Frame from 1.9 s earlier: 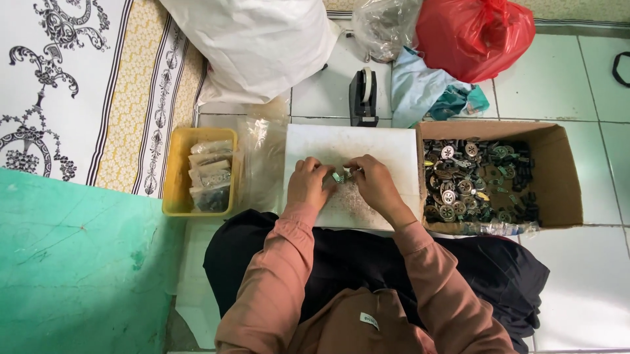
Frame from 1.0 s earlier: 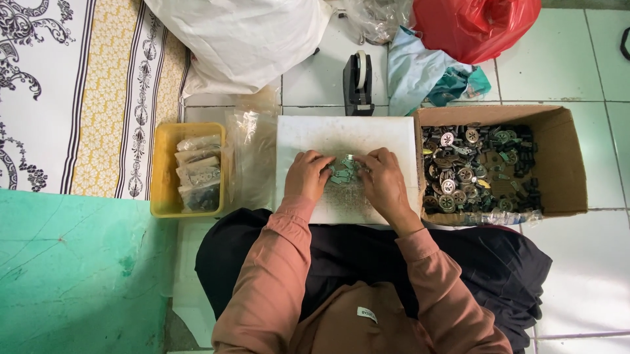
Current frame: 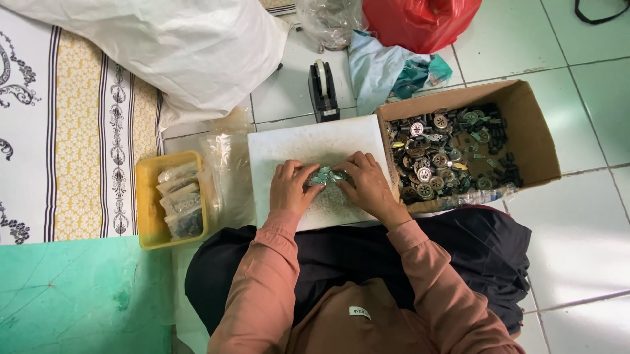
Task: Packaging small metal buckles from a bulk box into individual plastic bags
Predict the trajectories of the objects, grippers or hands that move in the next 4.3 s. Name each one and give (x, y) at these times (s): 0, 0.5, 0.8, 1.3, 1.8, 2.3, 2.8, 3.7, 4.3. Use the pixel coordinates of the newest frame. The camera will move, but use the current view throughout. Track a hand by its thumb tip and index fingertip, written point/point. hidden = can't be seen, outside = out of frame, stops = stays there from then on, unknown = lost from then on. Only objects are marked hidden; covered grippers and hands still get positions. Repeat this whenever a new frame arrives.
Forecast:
left hand: (322, 187)/(316, 167) (311, 185)/(311, 170) (337, 189)/(331, 168) (428, 191)/(424, 180) (427, 190)/(425, 184) (430, 192)/(429, 185) (430, 186)/(432, 177) (312, 203)/(302, 177) (306, 197)/(293, 170)
right hand: (336, 183)/(335, 169) (345, 187)/(345, 172) (376, 171)/(376, 156) (480, 154)/(484, 148) (490, 154)/(492, 155) (500, 157)/(499, 163) (488, 152)/(488, 151) (333, 164)/(333, 158) (318, 156)/(316, 148)

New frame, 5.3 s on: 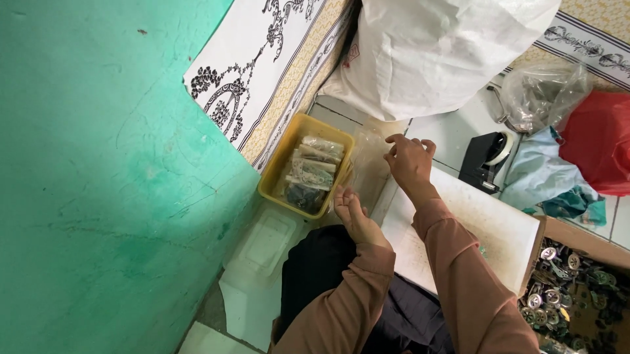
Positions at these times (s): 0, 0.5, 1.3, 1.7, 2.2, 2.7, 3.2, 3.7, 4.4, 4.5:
small clear plastic bag: (367, 167) (379, 169) (542, 289) (511, 314) (503, 307) (476, 289) (487, 304) (494, 310) (475, 312) (478, 311)
left hand: (353, 197)/(342, 188) (383, 181)/(346, 160) (465, 278)/(455, 282) (501, 309)/(470, 312) (493, 307)/(487, 299) (472, 287)/(463, 285) (497, 330)/(488, 313) (492, 304)/(473, 311) (432, 269)/(428, 263) (433, 265)/(429, 258)
right hand: (390, 157)/(389, 145) (407, 154)/(404, 149) outside outside/(540, 340) (544, 310)/(538, 308) (534, 301)/(526, 302) (520, 304)/(532, 289) (483, 337)/(517, 331) (570, 346)/(557, 311) (573, 350)/(562, 311)

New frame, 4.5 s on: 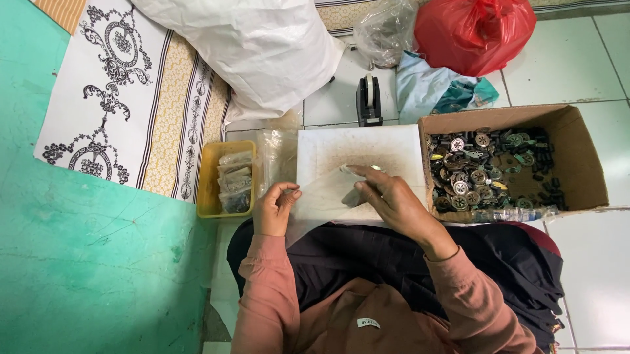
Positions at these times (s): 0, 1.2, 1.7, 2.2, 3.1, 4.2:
bunch of small shiny metal buckles: (374, 169) (356, 176) (360, 179) (367, 179) hidden (378, 177)
small clear plastic bag: (319, 202) (321, 190) (322, 186) (328, 182) (334, 189) (334, 181)
left hand: (299, 191)/(297, 189) (307, 192)/(305, 182) (305, 186)/(302, 174) (312, 181)/(309, 169) (320, 174)/(320, 162) (318, 174)/(317, 163)
right hand: (352, 187)/(344, 168) (363, 186)/(365, 171) (374, 184)/(376, 169) (380, 175)/(381, 168) (321, 179)/(322, 179) (381, 184)/(377, 165)

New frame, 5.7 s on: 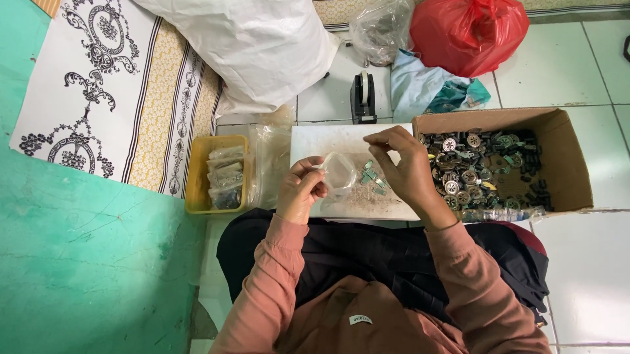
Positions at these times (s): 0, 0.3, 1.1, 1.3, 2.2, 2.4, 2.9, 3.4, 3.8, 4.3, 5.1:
bunch of small shiny metal buckles: (374, 179) (362, 175) (377, 185) (378, 182) (375, 182) (377, 182) (380, 184) (388, 185) (385, 185) (381, 183) (380, 189)
left hand: (323, 172)/(322, 162) (318, 172)/(317, 162) (318, 174)/(318, 162) (321, 174)/(320, 163) (335, 176)/(334, 166) (334, 176)/(334, 166) (325, 176)/(325, 166) stops
right hand: (370, 146)/(366, 139) (356, 190)/(359, 164) (383, 189)/(376, 183) (381, 186)/(378, 183) (361, 166)/(354, 159) (351, 174)/(341, 177) (384, 195)/(372, 170) (392, 190)/(386, 179) (388, 189)/(387, 178) (383, 192)/(380, 179) (381, 191)/(379, 185)

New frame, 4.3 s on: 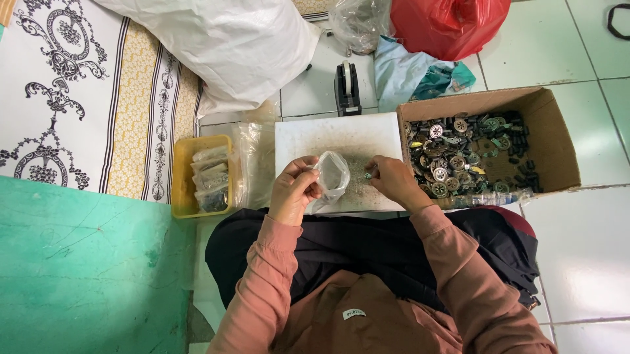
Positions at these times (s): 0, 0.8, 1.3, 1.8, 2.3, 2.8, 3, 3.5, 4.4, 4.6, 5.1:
bunch of small shiny metal buckles: (369, 174) (368, 181) (322, 201) (315, 204) (330, 206) (322, 203) hidden hidden (326, 207) (338, 207) (351, 198)
small clear plastic bag: (332, 179) (326, 180) (325, 181) (315, 191) (335, 180) (347, 181) (353, 182) (365, 179) (358, 178) (358, 172) (356, 163)
left hand: (317, 172)/(316, 161) (313, 173)/(313, 163) (313, 172)/(313, 162) (311, 176)/(310, 164) (333, 197)/(329, 187) (332, 197)/(313, 164) (349, 208)/(338, 175) (348, 205)/(336, 174) (325, 188)/(319, 170) (328, 192)/(324, 181) (341, 198)/(339, 189)
right hand: (372, 183)/(368, 171) (369, 183)/(367, 177) (324, 173)/(326, 161) (308, 211)/(311, 185) (345, 160)/(351, 151) (378, 153)/(382, 158) (373, 155)/(372, 160) (408, 128)/(419, 120) (395, 177)/(411, 174) (399, 146)/(405, 143) (369, 165)/(386, 146)

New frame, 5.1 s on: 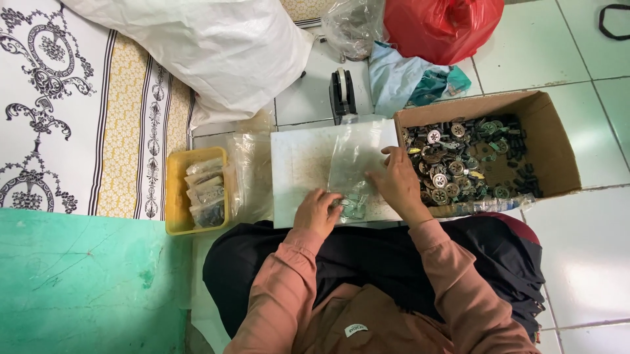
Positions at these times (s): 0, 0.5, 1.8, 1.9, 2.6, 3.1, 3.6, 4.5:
small clear plastic bag: (354, 171) (335, 167) (341, 175) (343, 178) (347, 192) (349, 190) (349, 194) (350, 197)
left hand: (341, 207)/(338, 198) (353, 213)/(348, 192) (330, 173)/(333, 157) (329, 173)/(330, 158) (328, 178)/(330, 175) (333, 189)/(331, 174) (336, 194)/(325, 169) (328, 187)/(317, 163)
right hand: (368, 173)/(384, 153) (333, 189)/(317, 176) (334, 128)/(335, 121) (335, 131)/(337, 124) (361, 186)/(355, 183) (362, 201)/(361, 186) (354, 174)/(350, 155) (356, 171)/(354, 168)

